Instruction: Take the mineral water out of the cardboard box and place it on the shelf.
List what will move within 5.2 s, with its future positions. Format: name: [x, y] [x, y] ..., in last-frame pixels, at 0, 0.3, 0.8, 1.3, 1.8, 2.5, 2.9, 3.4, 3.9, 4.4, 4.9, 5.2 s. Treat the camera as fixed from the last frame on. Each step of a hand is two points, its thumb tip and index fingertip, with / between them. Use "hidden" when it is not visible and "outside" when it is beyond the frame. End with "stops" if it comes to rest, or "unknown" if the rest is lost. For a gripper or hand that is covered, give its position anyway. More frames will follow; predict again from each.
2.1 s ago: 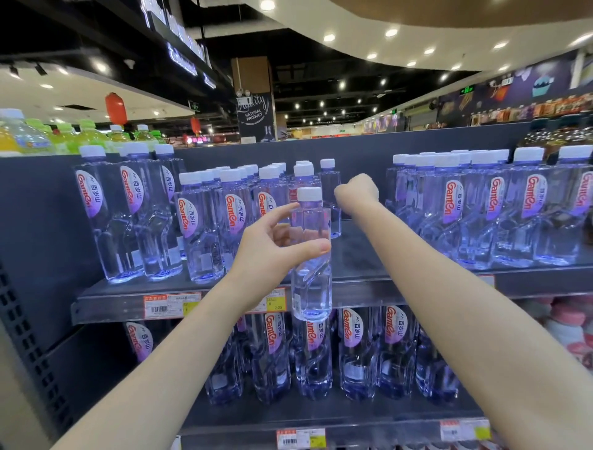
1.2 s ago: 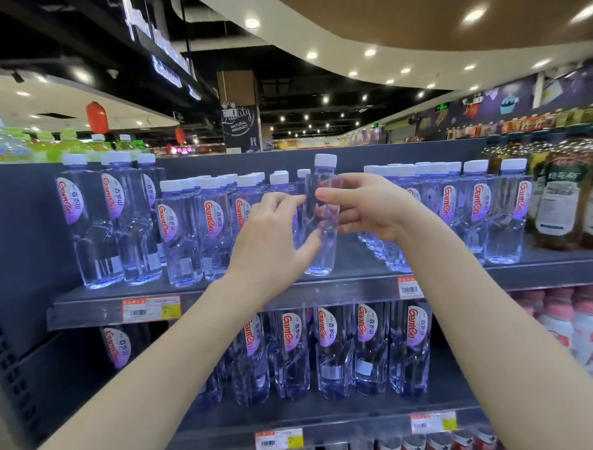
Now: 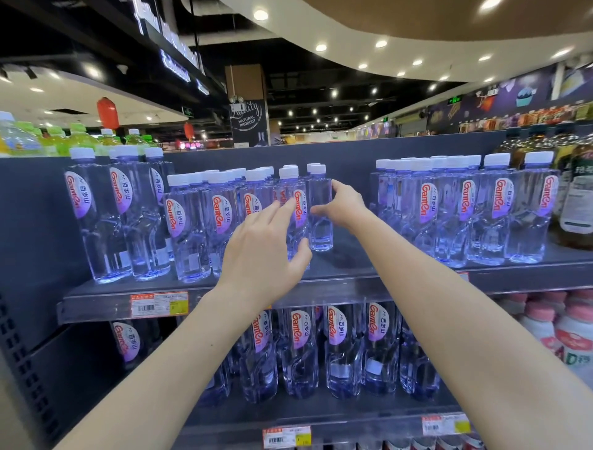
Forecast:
left hand: [303, 240]/[289, 198] [301, 246]/[286, 211] [305, 256]/[293, 222] [297, 269]/[282, 232] [304, 332]/[288, 286] outside outside outside outside outside outside outside
right hand: [309, 208]/[318, 190] [310, 207]/[317, 190] [307, 206]/[319, 192] [320, 227]/[326, 211] [352, 267]/[339, 239] outside unknown

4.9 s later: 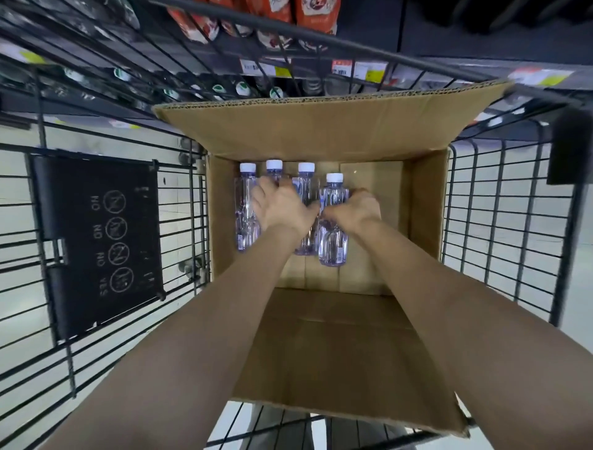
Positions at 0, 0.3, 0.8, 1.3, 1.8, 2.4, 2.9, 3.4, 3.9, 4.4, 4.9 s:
small white-capped water bottle: [333, 221] [343, 218] [358, 219] [384, 213] hidden hidden hidden hidden hidden hidden hidden
small white-capped water bottle: [307, 206] [313, 208] [323, 211] [287, 189] hidden hidden hidden hidden hidden hidden hidden
left hand: [319, 201]/[287, 188] [325, 204]/[294, 187] [335, 210]/[307, 182] [310, 219]/[284, 156] unknown
right hand: [323, 214]/[338, 210] [337, 214]/[347, 205] [351, 218]/[362, 204] [355, 226]/[388, 180] unknown

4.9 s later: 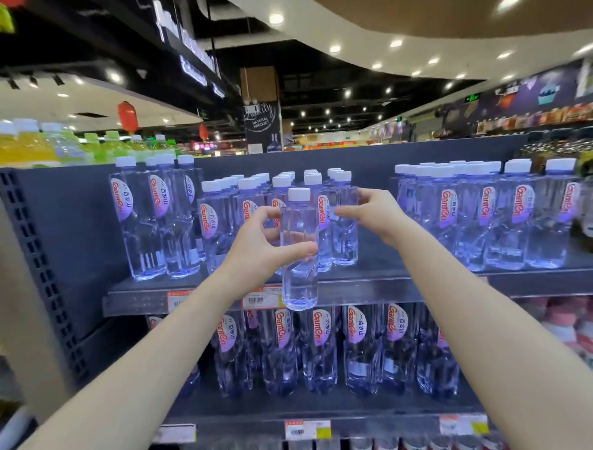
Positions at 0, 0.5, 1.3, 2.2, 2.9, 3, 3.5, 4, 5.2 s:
small white-capped water bottle: [344, 220] [343, 217] [348, 183] hidden hidden hidden hidden hidden hidden
small white-capped water bottle: [299, 251] [309, 253] [335, 243] [344, 225] [343, 223] [342, 223] [342, 217] stops
left hand: [318, 246]/[290, 213] [328, 248]/[299, 216] [355, 239]/[321, 218] [329, 254]/[312, 221] [331, 271]/[317, 237] [332, 274]/[318, 240] [334, 280]/[318, 245] [344, 316]/[325, 281] outside
right hand: [334, 212]/[336, 203] [333, 206]/[338, 195] [322, 222]/[330, 221] [332, 207]/[348, 208] [353, 233]/[344, 207] [355, 233]/[344, 210] [360, 244]/[366, 224] [389, 298]/[378, 265] unknown

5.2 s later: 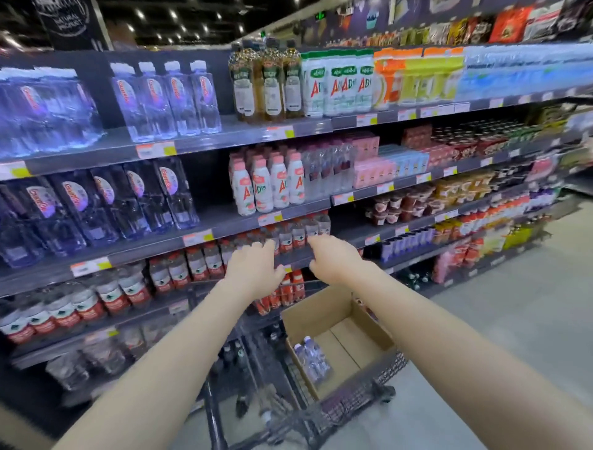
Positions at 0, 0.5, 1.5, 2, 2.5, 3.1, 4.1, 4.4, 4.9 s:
small white-capped water bottle: [317, 356] [317, 356] [317, 356] [316, 356] [323, 347] [324, 300] [295, 222] [242, 208] [25, 183]
small white-capped water bottle: [308, 364] [308, 364] [308, 364] [303, 363] [311, 371] [307, 324] [237, 231] [169, 225] outside
left hand: [284, 262]/[271, 246] [321, 275]/[309, 268] [315, 337]/[309, 341] [313, 355]/[294, 351] [316, 353]/[303, 357] [315, 312]/[301, 308] [254, 214]/[222, 207] [190, 203]/[125, 188] outside
right hand: [315, 259]/[312, 247] [348, 264]/[343, 256] [326, 331]/[327, 336] [308, 351]/[311, 352] [317, 341]/[322, 338] [319, 301]/[320, 292] [281, 213]/[279, 191] [214, 196]/[220, 174] outside/[30, 123]

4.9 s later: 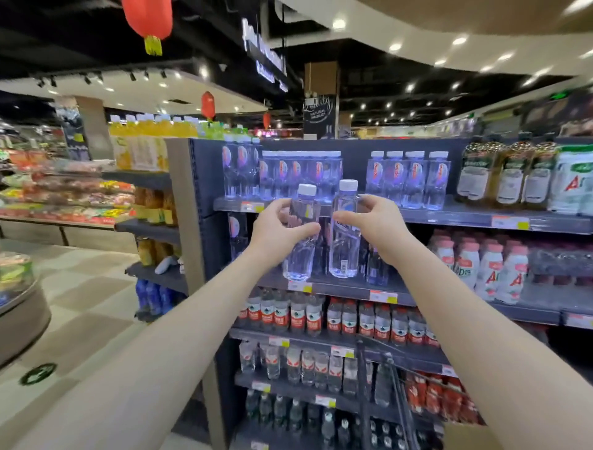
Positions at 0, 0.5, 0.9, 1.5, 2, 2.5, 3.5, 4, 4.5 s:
small white-capped water bottle: [346, 230] [314, 198] [334, 173] [338, 170] [337, 173] [338, 171] [340, 169] [340, 167] [336, 162]
small white-capped water bottle: [302, 234] [297, 208] [312, 194] [318, 191] [315, 190] [318, 188] stops
left hand: [320, 226]/[296, 202] [306, 197]/[288, 181] [321, 184]/[307, 172] [326, 181]/[313, 172] [321, 182]/[314, 174] [324, 180]/[319, 172] [322, 184]/[320, 172] [322, 186]/[321, 173] [327, 181]/[323, 169]
right hand: [331, 210]/[351, 194] [316, 185]/[337, 178] [338, 171]/[348, 172] [339, 165]/[352, 164] [341, 177]/[354, 166] [343, 176]/[355, 167] [346, 176]/[352, 169] [346, 175]/[353, 168] [351, 178]/[364, 168]

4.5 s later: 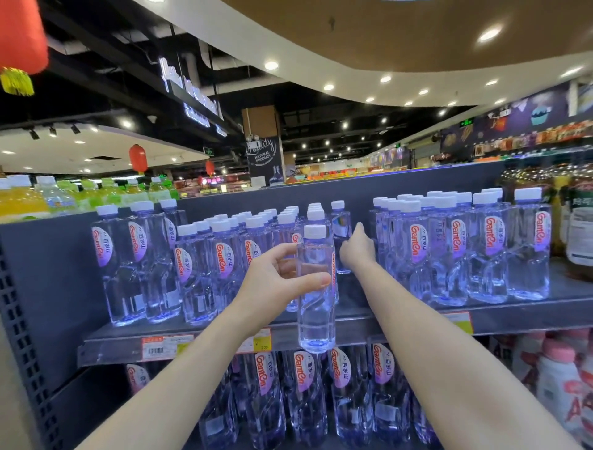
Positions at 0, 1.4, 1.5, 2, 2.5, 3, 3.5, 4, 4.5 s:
small white-capped water bottle: [316, 289] [356, 254] [353, 254] [348, 248] [344, 243] stops
left hand: [328, 279]/[310, 249] [315, 272]/[303, 237] [312, 274]/[301, 241] [307, 280]/[301, 248] [301, 285]/[298, 259] [306, 293]/[303, 264] [313, 314]/[309, 282] [300, 365]/[293, 317] outside
right hand: [350, 244]/[365, 223] [342, 256]/[356, 247] [342, 255]/[355, 245] [338, 250]/[350, 243] [336, 246]/[349, 234] [344, 250]/[359, 233] [362, 278]/[359, 265] [352, 336]/[354, 321] outside

